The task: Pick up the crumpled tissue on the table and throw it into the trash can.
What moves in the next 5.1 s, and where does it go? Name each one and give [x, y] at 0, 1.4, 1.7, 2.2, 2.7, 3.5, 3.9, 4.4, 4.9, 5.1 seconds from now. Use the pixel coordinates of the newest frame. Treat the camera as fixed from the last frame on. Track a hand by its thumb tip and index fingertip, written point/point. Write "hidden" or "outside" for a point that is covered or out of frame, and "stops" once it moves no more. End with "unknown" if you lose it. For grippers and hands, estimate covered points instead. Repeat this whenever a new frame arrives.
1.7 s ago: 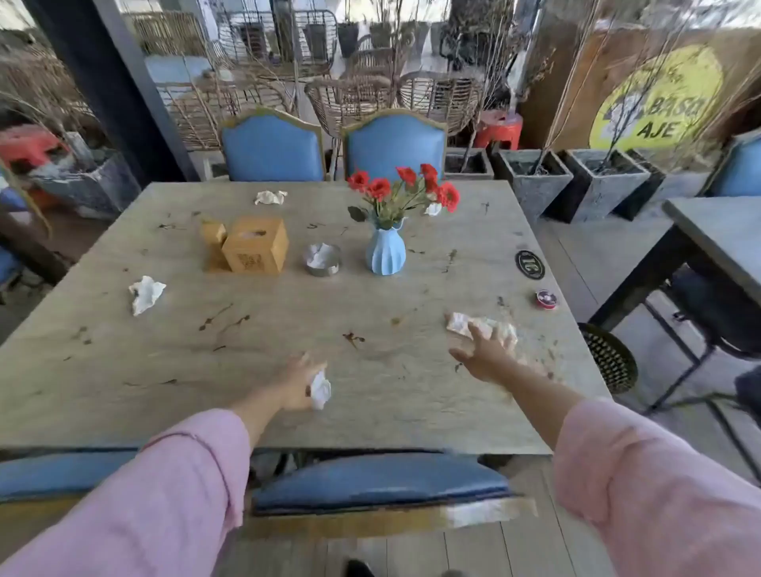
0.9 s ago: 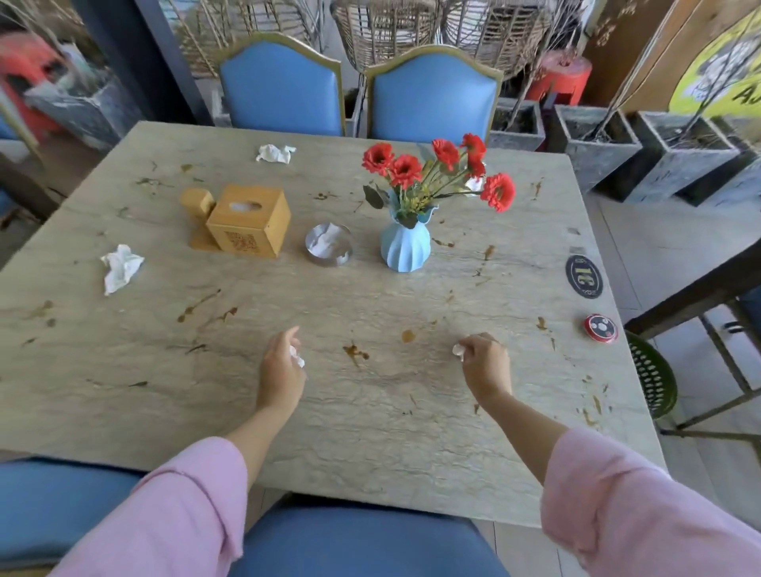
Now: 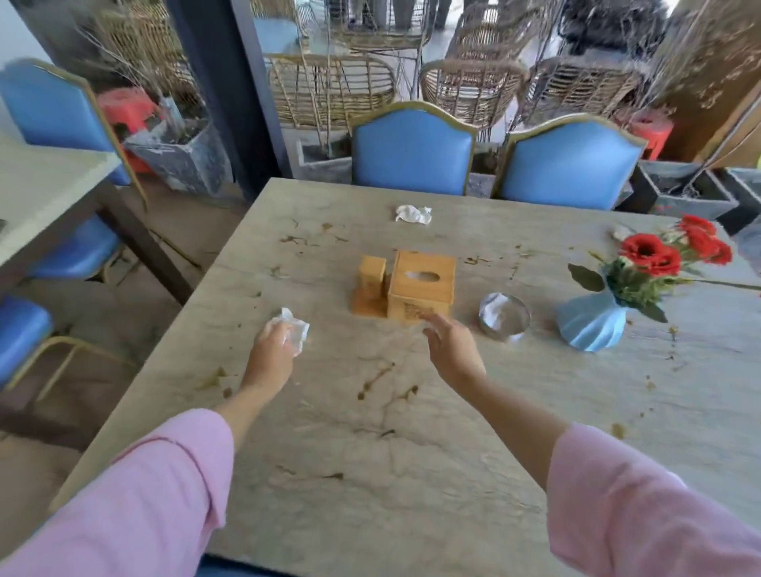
crumpled white tissue: [289, 330] [322, 237] [350, 218] [488, 317] outside outside [735, 305] hidden hidden hidden
crumpled white tissue: [414, 214] [429, 237] [466, 244] hidden hidden hidden hidden outside outside outside
crumpled white tissue: [623, 233] [623, 233] [623, 233] [623, 233] [623, 233] [623, 233] [623, 233] [623, 233] [709, 281] outside
left hand: [280, 344]/[291, 330] [340, 238]/[320, 249] [350, 198]/[344, 232] [487, 320]/[498, 315] outside outside [732, 313]/[729, 301] [650, 251]/[634, 237] [722, 287]/[727, 282] outside
right hand: [433, 331]/[422, 316] [437, 238]/[433, 237] [458, 243]/[469, 247] [612, 376]/[594, 359] outside outside outside outside outside outside

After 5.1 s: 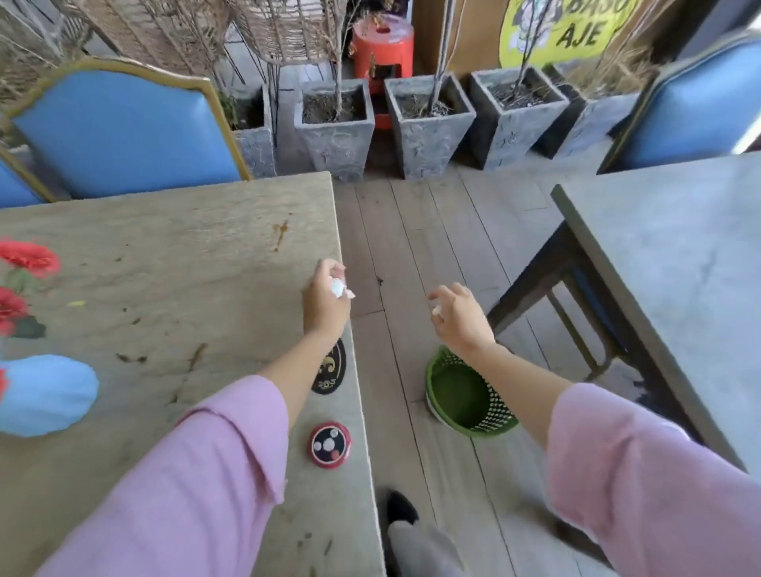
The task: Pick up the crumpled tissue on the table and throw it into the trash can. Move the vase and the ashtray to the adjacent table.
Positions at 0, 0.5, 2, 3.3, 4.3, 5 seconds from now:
crumpled white tissue: [436, 309] [527, 384] hidden hidden hidden hidden
crumpled white tissue: [339, 288] [469, 379] hidden hidden hidden hidden
blue vase with red flowers: [45, 395] [45, 395] [45, 395] [45, 395] [176, 399] outside
round metal ashtray: outside outside outside outside [19, 433] [583, 416]
left hand: [338, 296]/[346, 276] [455, 385]/[459, 370] [432, 408]/[414, 372] outside [67, 468]/outside [655, 493]/[548, 399]
right hand: [440, 309]/[432, 296] [527, 379]/[524, 372] [491, 399]/[476, 332] outside/[45, 374] [146, 446]/[200, 373] outside

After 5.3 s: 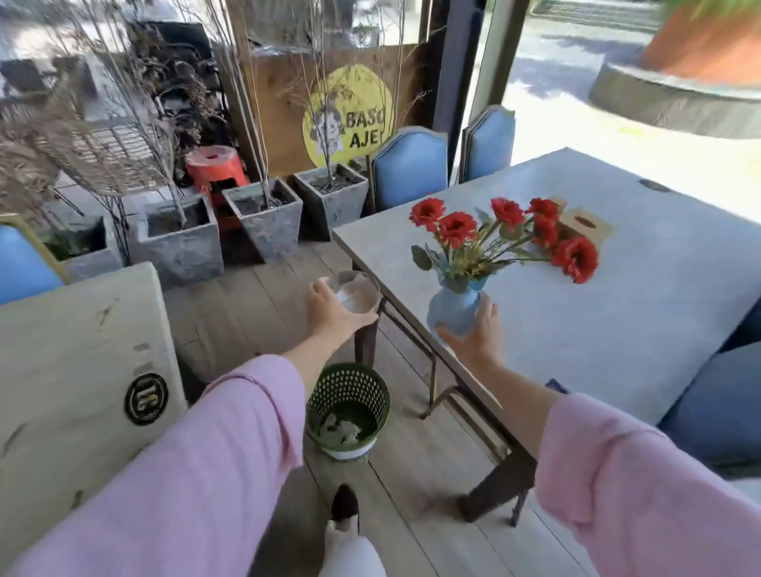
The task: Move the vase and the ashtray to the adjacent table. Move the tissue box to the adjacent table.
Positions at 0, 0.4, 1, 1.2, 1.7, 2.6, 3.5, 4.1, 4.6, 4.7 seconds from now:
blue vase with red flowers: [454, 310] [426, 284] [411, 265] stops
round metal ashtray: [356, 294] [372, 257] [380, 246] stops
left hand: [378, 310]/[330, 281] [386, 269]/[356, 244] [390, 261]/[367, 234] [377, 264]/[354, 237] [350, 300]/[330, 263] outside unknown
right hand: [438, 328]/[473, 296] [413, 291]/[441, 278] [397, 273]/[421, 247] [400, 281]/[440, 258] [417, 316]/[443, 278] outside outside outside outside outside

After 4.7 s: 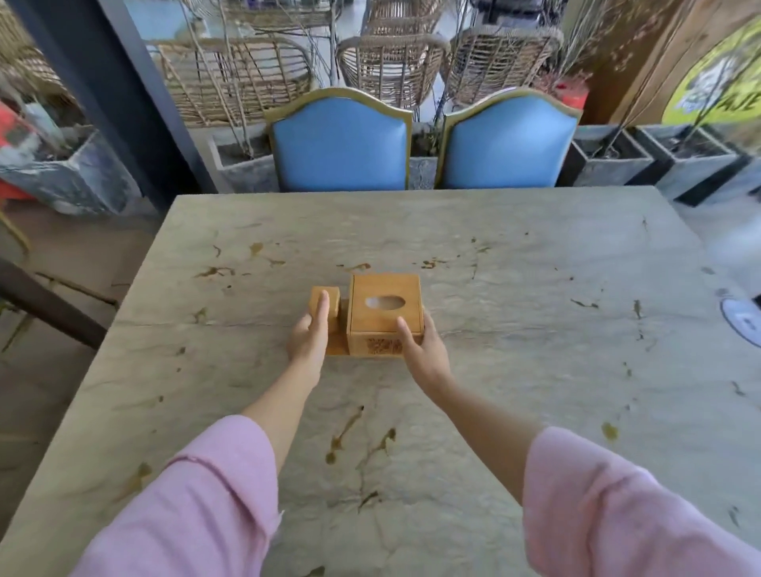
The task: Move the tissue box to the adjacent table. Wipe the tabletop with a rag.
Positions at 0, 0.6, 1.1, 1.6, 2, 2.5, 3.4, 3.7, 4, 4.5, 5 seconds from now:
wooden tissue box: [382, 314] [579, 336] outside outside outside outside outside outside stops
left hand: [322, 291]/[322, 311] [530, 306]/[499, 321] outside outside outside outside outside outside outside outside outside
right hand: [398, 317]/[418, 305] [632, 361]/[649, 340] outside unknown

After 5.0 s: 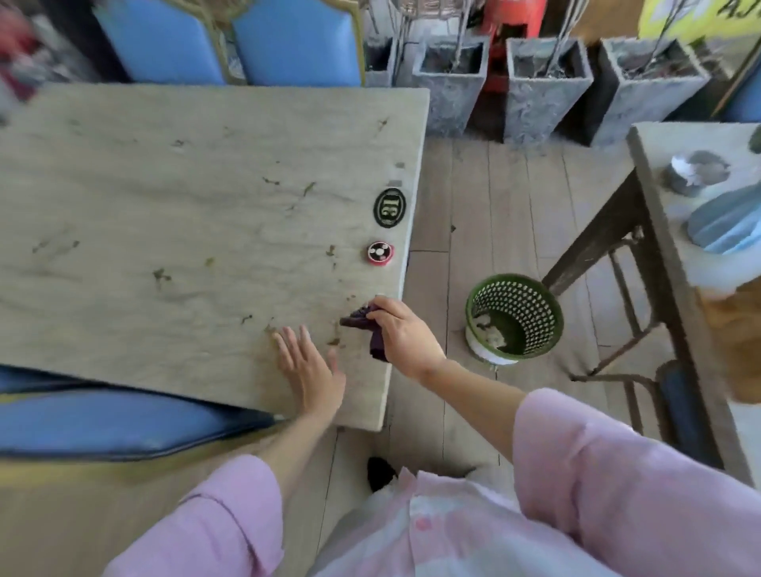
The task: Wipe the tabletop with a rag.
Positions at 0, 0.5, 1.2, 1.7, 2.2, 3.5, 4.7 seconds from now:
purple rag: [369, 328] [348, 361] [334, 358] [266, 330] [287, 264] [271, 237] [179, 257]
left hand: [329, 354]/[302, 331] [259, 386]/[231, 375] [235, 378]/[212, 369] [232, 371]/[206, 366] [236, 367]/[206, 361] [243, 319]/[209, 331] [244, 342]/[208, 364]
right hand: [374, 345]/[371, 325] [322, 394]/[313, 367] [323, 384]/[302, 364] [246, 357]/[229, 338] [257, 276]/[256, 250] [258, 252]/[243, 239] [151, 268]/[142, 259]

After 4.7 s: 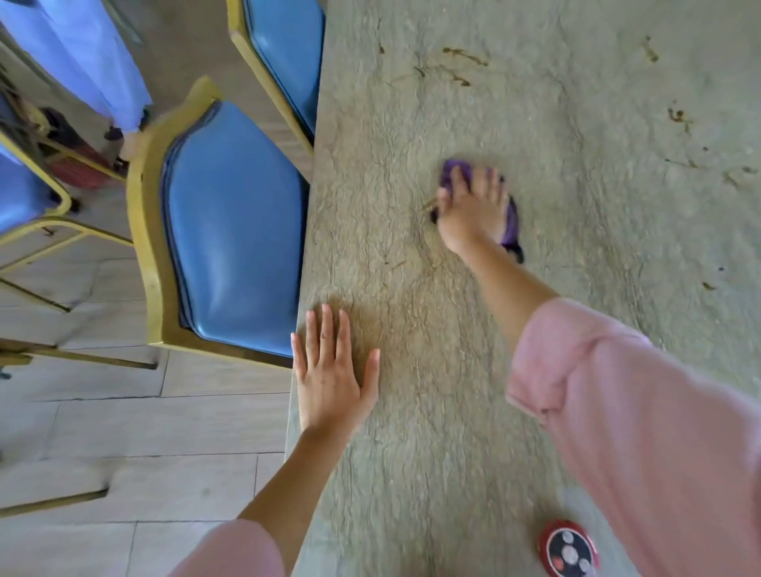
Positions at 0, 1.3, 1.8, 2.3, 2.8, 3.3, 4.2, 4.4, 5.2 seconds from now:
purple rag: [477, 207] [750, 276] outside outside outside outside outside outside outside
left hand: [370, 350]/[337, 312] [557, 378]/[518, 336] [560, 379]/[517, 335] [638, 418]/[606, 371] [708, 474]/[655, 427] [718, 478]/[649, 427] outside/[718, 364] outside/[718, 363] outside/[704, 360]
right hand: [446, 189]/[460, 168] [713, 260]/[729, 235] outside outside/[747, 460] outside outside outside outside outside

